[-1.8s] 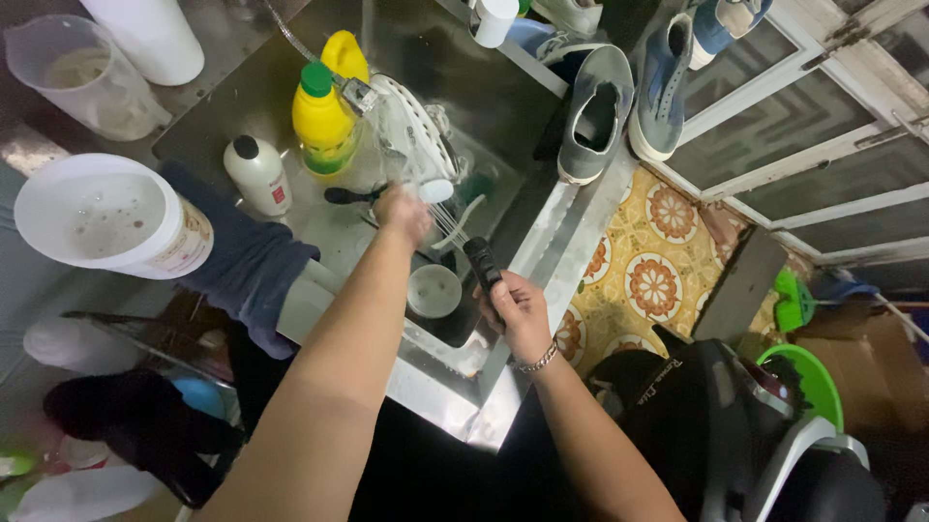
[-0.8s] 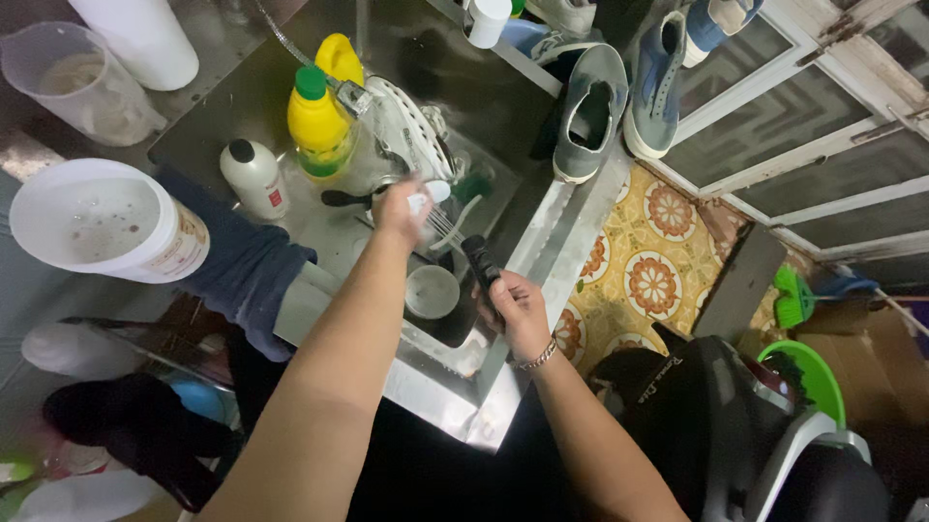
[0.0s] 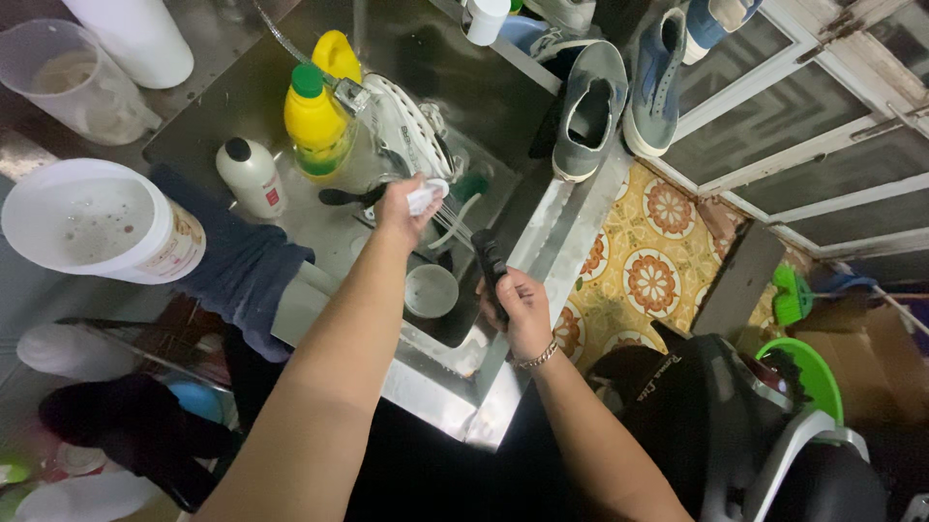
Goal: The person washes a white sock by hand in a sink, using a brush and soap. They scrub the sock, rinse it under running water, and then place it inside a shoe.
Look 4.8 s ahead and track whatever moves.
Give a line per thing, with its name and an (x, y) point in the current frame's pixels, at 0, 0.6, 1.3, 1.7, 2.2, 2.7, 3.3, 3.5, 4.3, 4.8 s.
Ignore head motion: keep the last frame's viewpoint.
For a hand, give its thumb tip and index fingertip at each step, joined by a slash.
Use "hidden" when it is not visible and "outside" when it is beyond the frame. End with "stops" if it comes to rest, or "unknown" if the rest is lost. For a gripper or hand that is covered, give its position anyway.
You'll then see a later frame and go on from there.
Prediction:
bundle of white shoelaces: (422, 199) (421, 195) (430, 172) (437, 170) hidden hidden (427, 132) (413, 145) (379, 141) (379, 156)
left hand: (416, 176)/(423, 176) (413, 175)/(427, 177) (425, 144)/(438, 137) (418, 115)/(431, 144) (391, 118)/(439, 97) (407, 136)/(454, 126) (339, 131)/(395, 127) (342, 148)/(365, 148) (345, 156)/(356, 154) (345, 154)/(354, 149)
right hand: (505, 278)/(482, 293) (500, 282)/(479, 298) (622, 298)/(623, 299) (482, 199)/(504, 162) (391, 155)/(389, 105) (393, 134)/(388, 81) (440, 116)/(427, 121) (429, 106)/(417, 138) (391, 118)/(380, 110) (397, 119)/(381, 136)

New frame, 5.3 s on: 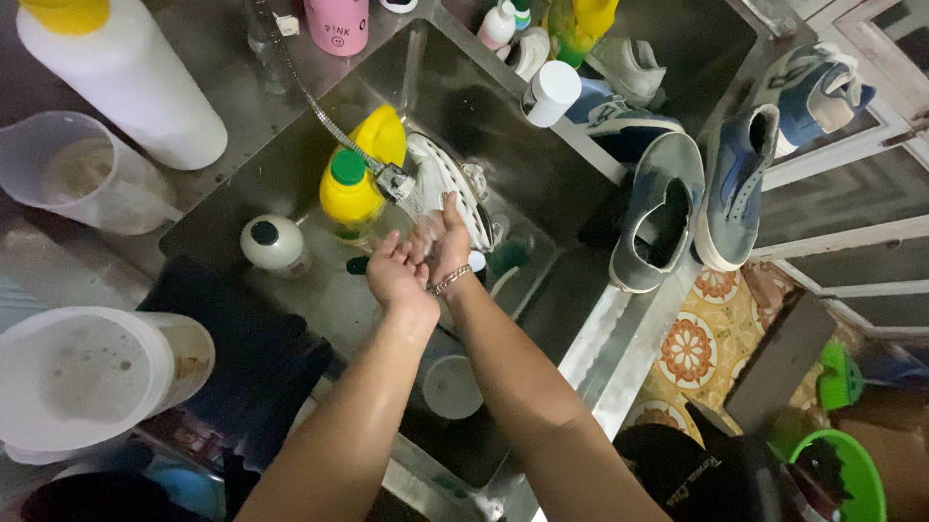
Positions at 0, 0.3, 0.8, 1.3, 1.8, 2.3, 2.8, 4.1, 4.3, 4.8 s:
bundle of white shoelaces: (425, 239) (432, 239) (445, 239) (460, 239) (488, 247) (468, 241) (472, 248) (480, 217) (473, 214) (482, 227)
left hand: (388, 242)/(397, 236) (387, 238)/(396, 235) (387, 235)/(396, 237) (390, 232)/(406, 223) (426, 217)/(474, 186) (419, 210)/(478, 185) (433, 203)/(457, 235) (480, 223)/(454, 161) (471, 219)/(451, 160) (479, 233)/(466, 169)
right hand: (452, 196)/(432, 218) (437, 200)/(418, 207) (420, 209)/(416, 207) (519, 213)/(458, 203) (594, 235)/(531, 170) (614, 228)/(569, 171) (528, 221)/(503, 189) (518, 225)/(495, 202) (497, 229)/(503, 189) (513, 222)/(489, 196)

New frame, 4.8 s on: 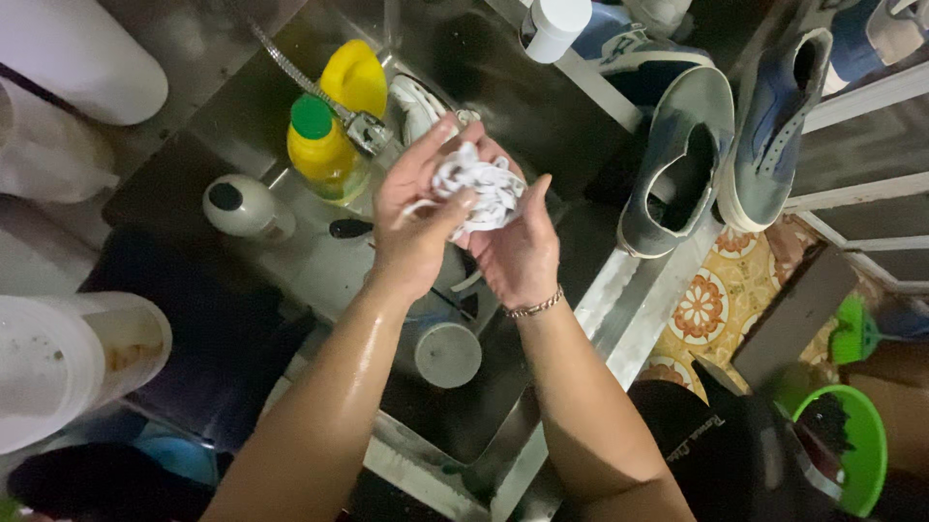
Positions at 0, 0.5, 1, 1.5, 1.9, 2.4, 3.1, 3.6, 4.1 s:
left hand: (472, 195)/(456, 117) (429, 187)/(431, 150) (425, 199)/(441, 178) (442, 200)/(511, 202) (452, 216)/(495, 203) (417, 215)/(458, 175) (448, 238)/(500, 221) (450, 233)/(493, 208) (415, 222)/(468, 206)
right hand: (513, 182)/(487, 151) (468, 367)/(448, 349) (449, 374)/(438, 352) (461, 269)/(463, 229) (458, 242)/(456, 182) (423, 269)/(421, 223) (430, 266)/(433, 204) (437, 262)/(442, 193) (445, 261)/(432, 203)

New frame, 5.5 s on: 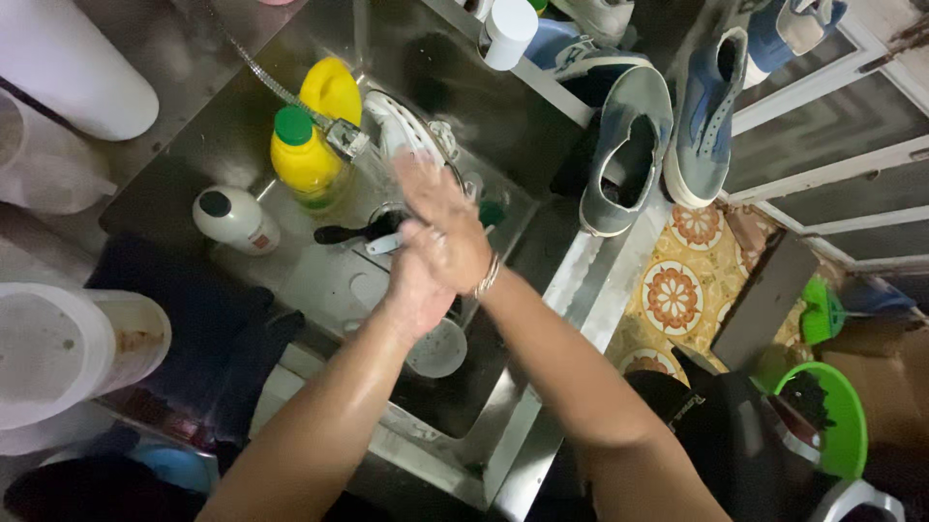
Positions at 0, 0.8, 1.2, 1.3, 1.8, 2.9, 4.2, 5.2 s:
left hand: (417, 214)/(455, 194) (410, 214)/(447, 197) (416, 211)/(456, 190) (395, 206)/(435, 168) (410, 216)/(455, 194) (347, 199)/(416, 187) (369, 193)/(396, 187) (395, 171)/(409, 163)
right hand: (404, 238)/(392, 183) (410, 235)/(405, 179) (413, 239)/(406, 182) (405, 245)/(392, 195) (397, 249)/(393, 186) (410, 219)/(413, 190) (356, 211)/(380, 213) (401, 164)/(415, 130)

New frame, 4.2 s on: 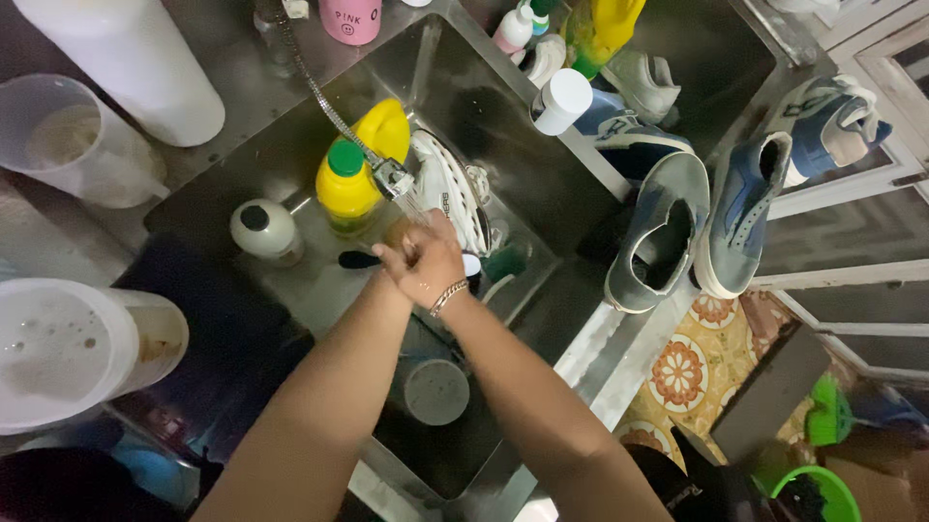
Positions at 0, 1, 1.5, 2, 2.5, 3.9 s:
bundle of white shoelaces: hidden hidden (435, 247) (426, 270) (449, 234) (449, 291)
black spray nozzle with hose: hidden hidden hidden hidden (744, 442) (536, 433)
left hand: (400, 228)/(428, 226) (431, 212)/(445, 207) (435, 223)/(440, 223) (419, 218)/(432, 233) (441, 213)/(451, 211) (441, 275)/(462, 272)
right hand: (389, 248)/(412, 253) (441, 210)/(459, 180) (703, 417)/(704, 410) (595, 384)/(583, 375) (765, 456)/(726, 430) (556, 447)/(518, 456)

